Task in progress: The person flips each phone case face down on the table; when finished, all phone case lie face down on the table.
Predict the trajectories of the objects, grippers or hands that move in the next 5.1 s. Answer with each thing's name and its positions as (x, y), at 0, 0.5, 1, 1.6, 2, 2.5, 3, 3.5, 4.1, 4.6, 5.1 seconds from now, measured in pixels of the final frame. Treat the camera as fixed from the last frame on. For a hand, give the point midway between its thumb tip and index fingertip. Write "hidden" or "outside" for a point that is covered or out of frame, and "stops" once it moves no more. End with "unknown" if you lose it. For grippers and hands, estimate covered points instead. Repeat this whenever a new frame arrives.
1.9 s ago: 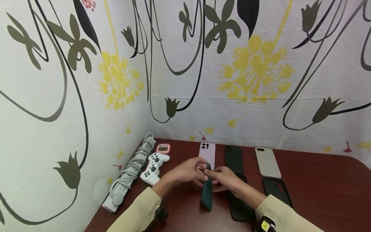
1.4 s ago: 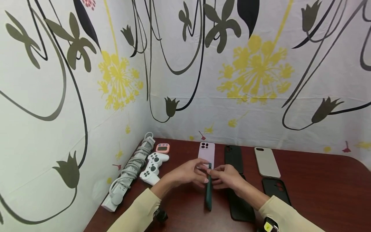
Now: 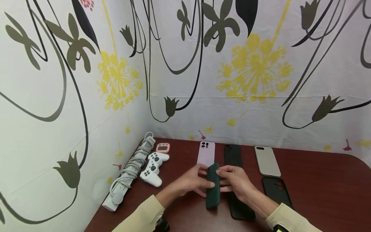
dark green phone case: (213, 186) (210, 184) (208, 185) (205, 188) (204, 189) stops
left hand: (215, 176) (209, 173) (206, 169) (203, 173) (203, 174) (202, 174) (201, 172) (221, 175) (232, 183) (232, 181) (232, 179)
right hand: (220, 171) (221, 168) (219, 170) (214, 175) (214, 177) (213, 178) (214, 178) (232, 179) (249, 182) (248, 185) (247, 185)

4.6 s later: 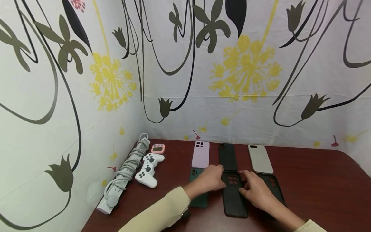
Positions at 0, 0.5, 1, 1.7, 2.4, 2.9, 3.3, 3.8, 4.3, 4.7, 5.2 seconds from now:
dark phone case with small motif: (234, 194) (232, 194) (229, 193) (225, 192) (224, 191) (227, 193) (230, 193) stops
left hand: (227, 179) (227, 177) (226, 178) (224, 173) (228, 172) (234, 172) (235, 174) (233, 180) (234, 180) (231, 179) (228, 177)
right hand: (242, 183) (241, 183) (240, 183) (236, 180) (232, 173) (233, 173) (235, 174) (237, 174) (239, 175) (239, 174) (243, 174)

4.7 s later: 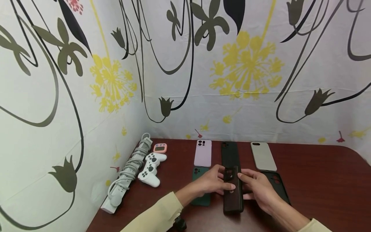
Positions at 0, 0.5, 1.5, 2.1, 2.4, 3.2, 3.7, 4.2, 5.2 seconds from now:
plain black phone case: (277, 193) (277, 193) (277, 193) (277, 193) (277, 193) (277, 193) (276, 194) (276, 193) (264, 194)
left hand: (233, 177) (230, 176) (229, 174) (228, 171) (230, 169) (270, 183) (270, 185) unknown
right hand: (242, 172) (245, 172) (243, 176) (244, 175) (253, 175) (284, 182) (285, 185) (284, 186) (273, 180)

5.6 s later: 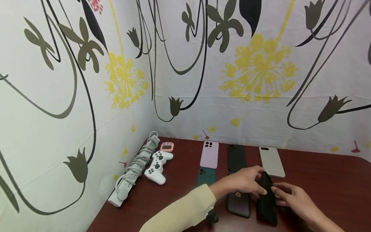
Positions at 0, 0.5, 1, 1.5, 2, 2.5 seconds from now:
plain black phone case: (268, 198) (268, 199) (272, 200) (278, 201) stops
left hand: (270, 181) (274, 180) (278, 183) (280, 187) stops
right hand: (276, 185) (276, 182) (278, 182) (283, 182) unknown

